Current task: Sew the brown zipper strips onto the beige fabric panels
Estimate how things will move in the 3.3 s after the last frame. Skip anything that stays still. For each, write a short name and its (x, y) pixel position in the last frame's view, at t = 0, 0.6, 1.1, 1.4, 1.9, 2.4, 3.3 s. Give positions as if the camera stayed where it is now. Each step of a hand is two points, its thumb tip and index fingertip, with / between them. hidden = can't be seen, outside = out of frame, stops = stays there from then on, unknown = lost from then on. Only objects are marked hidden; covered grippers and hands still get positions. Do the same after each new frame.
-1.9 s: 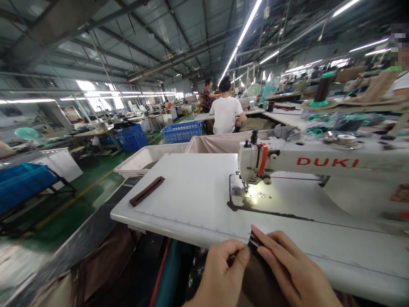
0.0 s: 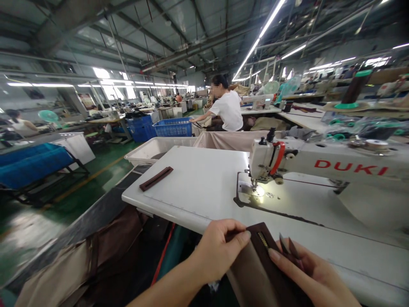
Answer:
beige fabric panel with brown zipper: (262, 275) (257, 275) (258, 275) (258, 273) (264, 266) (251, 248) (267, 281)
thread snips: (291, 254) (289, 255) (291, 255) (289, 253) (311, 258) (325, 272) (308, 273)
left hand: (251, 235)/(254, 243) (248, 233)/(253, 241) (249, 235)/(253, 239) (250, 234)/(253, 238) (245, 219)/(247, 223) (222, 203)/(221, 195) (269, 252)/(271, 254)
right hand: (269, 250)/(266, 261) (265, 253)/(266, 263) (267, 250)/(268, 261) (267, 247)/(263, 243) (280, 254)/(278, 225) (295, 262)/(280, 245) (278, 257)/(268, 259)

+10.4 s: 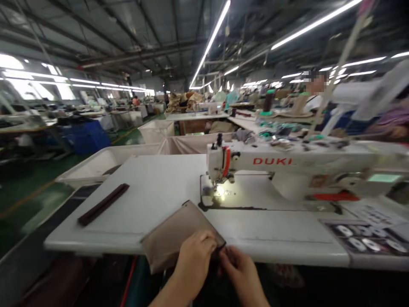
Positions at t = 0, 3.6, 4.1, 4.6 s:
beige fabric panel with brown zipper: (179, 235) hidden (220, 262) (227, 269)

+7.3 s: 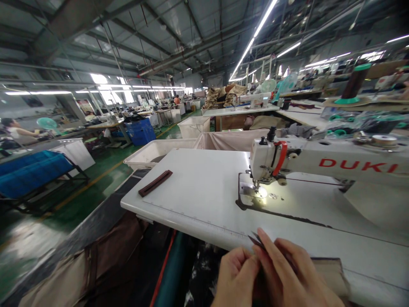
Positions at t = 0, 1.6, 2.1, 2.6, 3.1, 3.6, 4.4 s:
beige fabric panel with brown zipper: (313, 277) (292, 271) (293, 273) (291, 274) (285, 295) stops
thread snips: (261, 245) (277, 272) (276, 272) (275, 271) (275, 260) (275, 259) (271, 261)
left hand: (261, 247)/(255, 265) (257, 240)/(252, 253) (257, 242)/(254, 253) (253, 238)/(253, 247) (258, 240)/(263, 255) (260, 242)/(265, 254) (259, 244)/(261, 257)
right hand: (265, 255)/(268, 232) (270, 270)/(269, 252) unknown

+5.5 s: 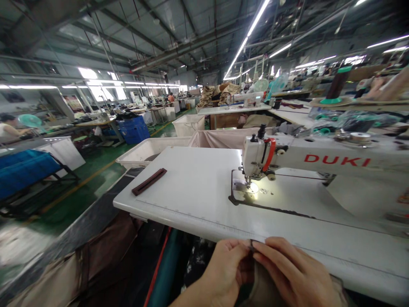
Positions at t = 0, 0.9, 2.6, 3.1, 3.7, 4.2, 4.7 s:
beige fabric panel with brown zipper: (270, 287) (294, 253) (281, 252) (280, 241) (265, 251) (271, 279) (268, 289)
thread snips: (257, 251) (287, 263) (272, 265) (272, 261) (274, 260) (275, 251) (274, 246)
left hand: (258, 241)/(258, 254) (256, 249)/(264, 246) (256, 240)/(249, 251) (250, 232)/(246, 238) (255, 245)/(250, 248) (256, 243)/(244, 251) (253, 253)/(243, 238)
right hand: (266, 257)/(255, 247) (267, 249)/(264, 251) (253, 255)/(257, 267) (243, 254)/(253, 259) (256, 252)/(257, 261) (254, 250)/(253, 268) (251, 252)/(258, 263)

